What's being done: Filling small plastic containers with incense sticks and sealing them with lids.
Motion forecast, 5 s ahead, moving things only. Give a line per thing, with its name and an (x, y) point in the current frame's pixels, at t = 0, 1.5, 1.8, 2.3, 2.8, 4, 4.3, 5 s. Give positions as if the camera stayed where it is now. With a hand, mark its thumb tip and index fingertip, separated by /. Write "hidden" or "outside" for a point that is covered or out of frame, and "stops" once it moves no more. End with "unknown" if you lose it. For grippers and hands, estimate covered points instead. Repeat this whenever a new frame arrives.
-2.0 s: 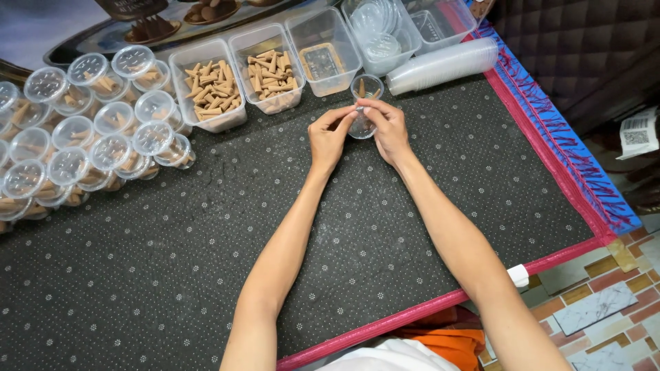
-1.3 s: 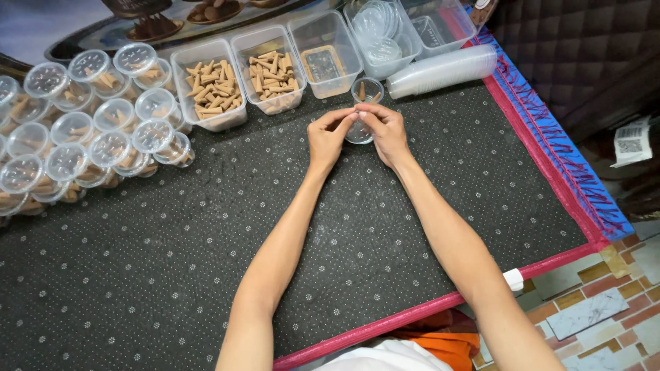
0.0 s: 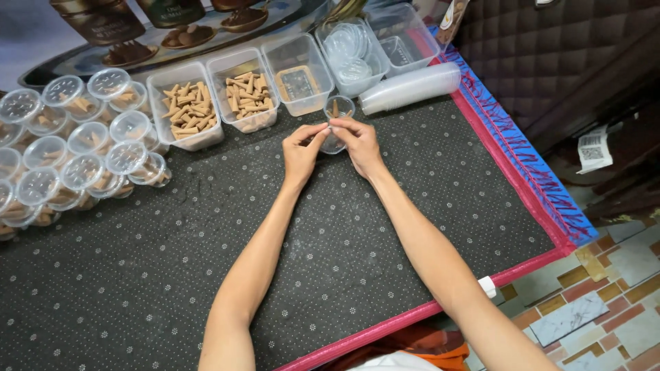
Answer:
clear round plastic lid: (332, 139) (337, 142) (337, 138) (338, 136) (338, 138) (327, 123) stops
small clear cup with incense: (339, 108) (339, 108) (339, 108) (339, 108) (339, 108) (324, 128) stops
left hand: (330, 129)/(328, 121) (334, 132)/(330, 124) (328, 129)/(325, 123) (335, 131)/(330, 119) (335, 126)/(334, 121) (339, 134)/(322, 119) (337, 131)/(318, 119) (335, 127)/(323, 106)

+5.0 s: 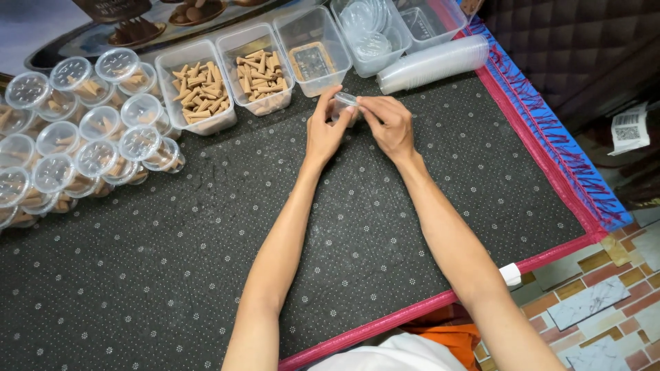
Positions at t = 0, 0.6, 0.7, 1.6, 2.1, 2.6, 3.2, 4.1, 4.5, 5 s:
left hand: (354, 107)/(341, 85) (355, 106)/(332, 79) (350, 103)/(332, 83) (337, 101)/(336, 90) (339, 103)/(335, 91) (342, 104)/(335, 87) (350, 106)/(340, 85) (334, 97)/(336, 97) (345, 101)/(337, 87) (348, 102)/(349, 93)
right hand: (359, 107)/(355, 102) (360, 101)/(361, 90) (356, 104)/(359, 91) (349, 114)/(356, 88) (356, 108)/(360, 93) (354, 110)/(360, 90) (350, 117)/(359, 88) (352, 115)/(358, 98) (348, 119)/(355, 89) (348, 120)/(356, 90)

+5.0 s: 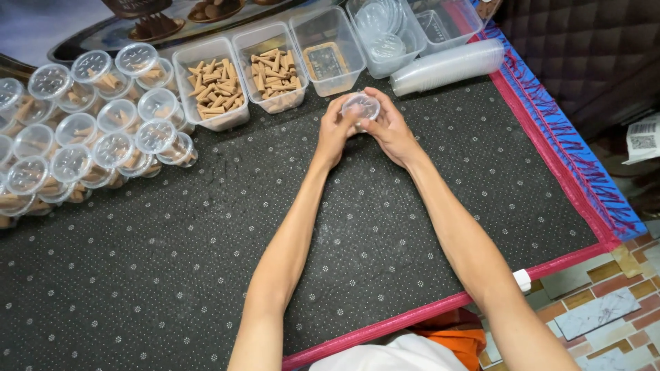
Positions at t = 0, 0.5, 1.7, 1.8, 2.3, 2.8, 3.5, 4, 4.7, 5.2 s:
left hand: (357, 103)/(358, 94) (348, 100)/(352, 98) (349, 99)/(350, 97) (349, 99)/(352, 98) (349, 99)/(349, 95) (346, 99)/(345, 94) (344, 98)/(344, 97) (348, 98)/(344, 91) (348, 101)/(347, 93) (354, 105)/(348, 83)

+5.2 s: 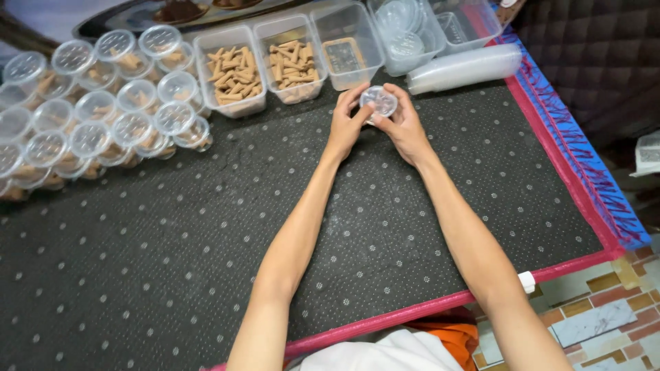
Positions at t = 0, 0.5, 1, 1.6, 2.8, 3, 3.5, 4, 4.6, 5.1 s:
clear round plastic lid: (378, 102) (192, 106) outside outside hidden hidden hidden hidden hidden hidden
small clear cup with incense: (377, 108) (197, 116) outside outside hidden hidden hidden hidden hidden hidden
small clear plastic cup: hidden hidden hidden hidden hidden hidden hidden (403, 93) (290, 125) (286, 121)
left hand: (373, 105)/(368, 82) (192, 123)/(180, 95) outside (10, 92)/outside (397, 107)/(396, 95) (421, 98)/(415, 79) (420, 101)/(412, 75) (403, 107)/(398, 80) (294, 141)/(276, 109) (290, 136)/(273, 108)
right hand: (370, 118)/(384, 85) (201, 117)/(198, 96) outside (3, 78)/outside (402, 103)/(398, 97) (431, 99)/(431, 83) (431, 100)/(438, 79) (433, 97)/(442, 76) (320, 79)/(316, 77) (280, 75)/(308, 100)

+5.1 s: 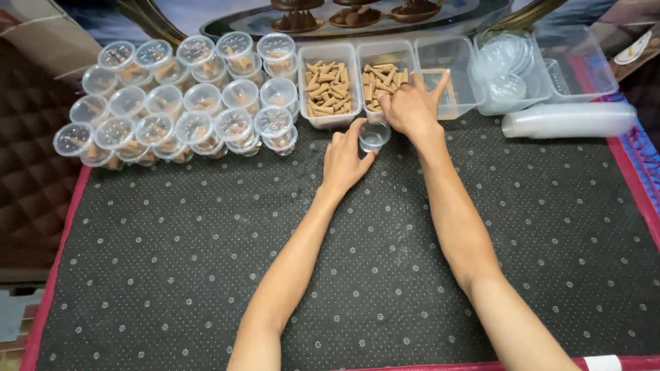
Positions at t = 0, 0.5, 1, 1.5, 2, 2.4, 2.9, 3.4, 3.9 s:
brown incense cone: hidden hidden (390, 92) (366, 135) (366, 137) hidden hidden hidden hidden
right hand: (379, 90)/(396, 118) (379, 90)/(396, 123) (392, 105)/(386, 98) (367, 138)/(366, 135) (367, 140)/(367, 137) (389, 90)/(384, 83) (380, 88)/(387, 103) (381, 90)/(389, 106) (386, 86)/(387, 97)

